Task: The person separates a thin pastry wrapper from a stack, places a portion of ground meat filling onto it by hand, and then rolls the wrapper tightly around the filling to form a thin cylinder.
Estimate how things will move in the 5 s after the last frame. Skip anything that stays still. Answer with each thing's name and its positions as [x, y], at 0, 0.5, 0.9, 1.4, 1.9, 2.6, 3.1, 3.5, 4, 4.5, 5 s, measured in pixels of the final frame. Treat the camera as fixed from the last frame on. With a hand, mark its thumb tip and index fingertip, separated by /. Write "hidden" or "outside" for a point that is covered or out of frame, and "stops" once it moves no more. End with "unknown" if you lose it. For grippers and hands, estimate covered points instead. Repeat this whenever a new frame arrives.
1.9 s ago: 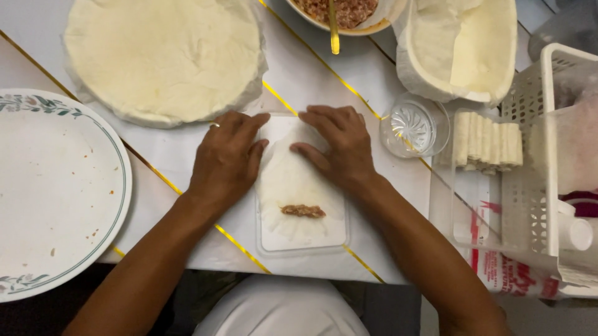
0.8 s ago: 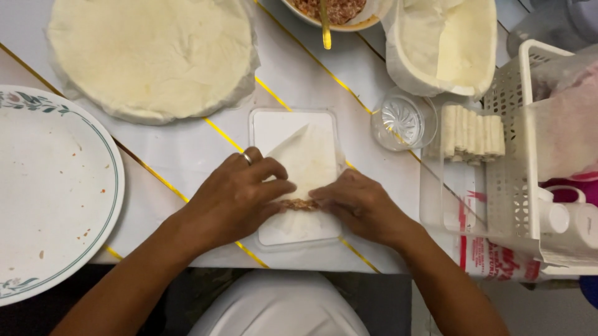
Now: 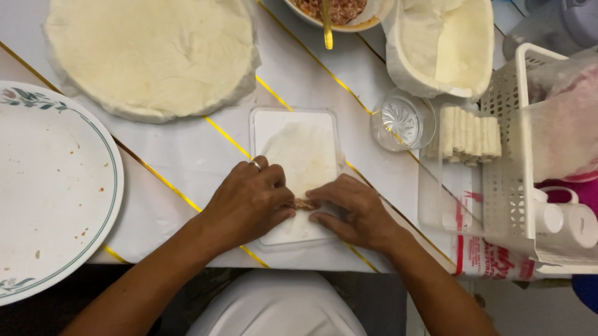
thin pastry wrapper: [302, 179] [302, 179] [302, 179] [302, 179] [302, 179] [298, 184] [300, 181] [299, 177] [301, 171] [309, 168] [305, 167]
left hand: [291, 206]/[286, 202] [287, 208]/[287, 201] [284, 210]/[286, 196] [280, 206]/[283, 200] [267, 191]/[276, 185] [275, 242]/[276, 227] [287, 232]/[284, 214] [284, 214]/[282, 215] [285, 195]/[287, 196] [289, 189]/[295, 175] [275, 168]/[284, 154]
right hand: [311, 214]/[307, 198] [311, 213]/[306, 202] [310, 216]/[306, 200] [319, 211]/[313, 195] [314, 214]/[312, 196] [318, 223]/[317, 221] [323, 218]/[320, 216] [324, 217]/[322, 215] [330, 205]/[327, 201] [334, 221]/[330, 211] [310, 203]/[301, 194]

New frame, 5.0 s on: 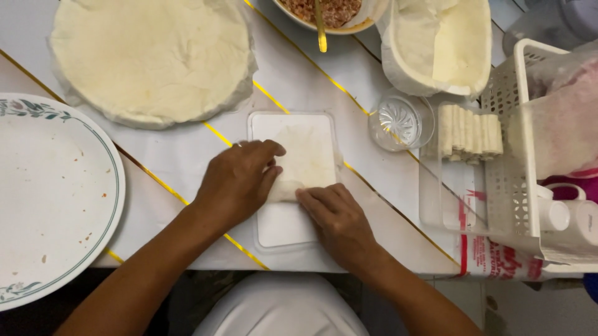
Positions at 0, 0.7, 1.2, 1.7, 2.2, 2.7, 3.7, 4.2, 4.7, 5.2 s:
left hand: [271, 169]/[280, 155] [286, 196]/[295, 195] [293, 196]/[292, 200] [293, 197]/[292, 201] [299, 203]/[302, 196] [271, 205]/[279, 189] [295, 204]/[299, 194] [313, 205]/[313, 201] [307, 200]/[307, 202] [303, 199]/[302, 202]
right hand: [306, 203]/[297, 194] [319, 206]/[319, 186] [316, 204]/[309, 195] [310, 202]/[306, 194] [335, 211]/[337, 197] [321, 208]/[320, 191] [333, 207]/[338, 185] [354, 188]/[357, 171] [336, 158]/[340, 138] [332, 156]/[330, 140]

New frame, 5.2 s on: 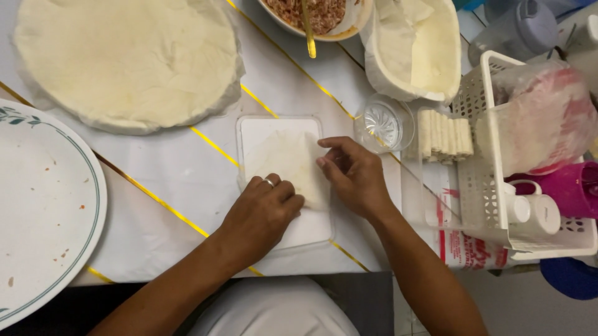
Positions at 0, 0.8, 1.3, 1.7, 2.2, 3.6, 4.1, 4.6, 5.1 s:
thin pastry wrapper: [293, 172] [293, 171] [293, 171] [291, 171] [289, 168] [299, 182] [303, 187] [298, 180] [297, 177]
left hand: [296, 204]/[295, 207] [297, 202]/[296, 206] [298, 203]/[298, 206] [298, 204]/[297, 205] [292, 201]/[297, 180] [297, 150]/[304, 118] [312, 158]/[314, 112] [294, 152]/[300, 113] [287, 146]/[298, 117]
right hand: [323, 160]/[320, 145] [323, 177]/[321, 159] [316, 207]/[320, 162] [315, 201]/[319, 154] [318, 184]/[317, 148] [321, 177]/[317, 154] [312, 148]/[304, 137] [305, 132]/[306, 121] [322, 187]/[319, 182]

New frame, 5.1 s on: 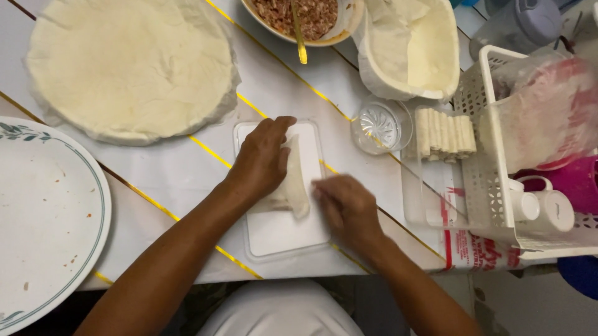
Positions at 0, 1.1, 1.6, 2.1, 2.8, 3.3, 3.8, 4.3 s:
thin pastry wrapper: [292, 181] [291, 182] [287, 179] [287, 181] [285, 181] [281, 181] [286, 180] [272, 179]
left hand: [282, 151]/[291, 123] [286, 149]/[290, 137] [285, 157]/[287, 144] [282, 157]/[282, 139] [281, 156]/[281, 139] [280, 159]/[282, 141] [274, 166]/[277, 155] [250, 216]/[251, 213]
right hand: [315, 191]/[312, 186] [307, 212]/[300, 204] [303, 201]/[292, 193] [298, 181]/[294, 171] [291, 178]/[289, 153] [292, 187]/[289, 178] [287, 213]/[284, 204] [279, 213]/[276, 204]

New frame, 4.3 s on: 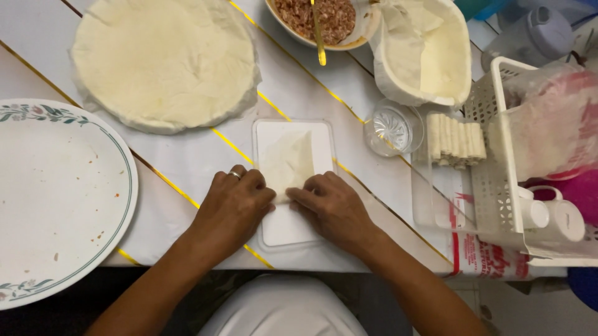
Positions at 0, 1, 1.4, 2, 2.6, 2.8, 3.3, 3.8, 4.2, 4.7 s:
thin pastry wrapper: [288, 170] [291, 167] [290, 167] [296, 168] [295, 167] [295, 167] [297, 168] [304, 168] [305, 165] [305, 161]
left hand: [265, 204]/[266, 202] [258, 203]/[260, 210] [270, 206]/[276, 202] [295, 203]/[299, 202] [296, 208]/[304, 205] [302, 211]/[308, 205] [308, 217]/[312, 201] [306, 223]/[311, 193] [310, 224]/[310, 188] [311, 223]/[310, 182]
right hand: [294, 202]/[291, 194] [298, 203]/[288, 194] [299, 205]/[288, 194] [308, 190]/[295, 180] [298, 171]/[299, 156] [299, 173]/[302, 156] [303, 169]/[306, 148] [317, 143]/[321, 128] [321, 141]/[318, 135] [329, 123]/[324, 120]

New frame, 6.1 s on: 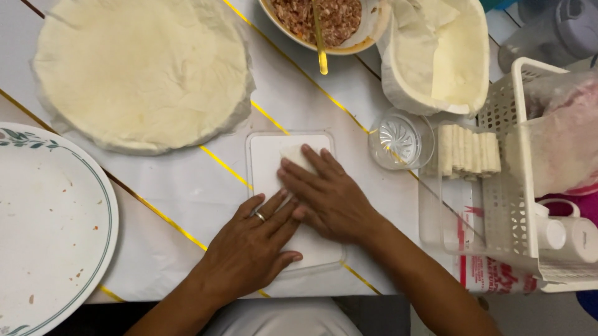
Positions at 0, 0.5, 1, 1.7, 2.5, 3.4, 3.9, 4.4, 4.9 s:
left hand: [300, 253]/[302, 212] [300, 255]/[301, 213] [302, 251]/[301, 215] [308, 258]/[311, 211] [298, 224]/[294, 225] [298, 233]/[306, 217] [292, 217]/[297, 224] [300, 225]/[304, 217] [292, 215]/[299, 216]
right hand: [293, 210]/[281, 175] [357, 158]/[361, 163] [321, 234]/[313, 221] [313, 237]/[316, 217] [312, 230]/[312, 218] [313, 224]/[315, 219] [312, 221]/[315, 218] [312, 221]/[313, 216] [315, 222]/[315, 213]

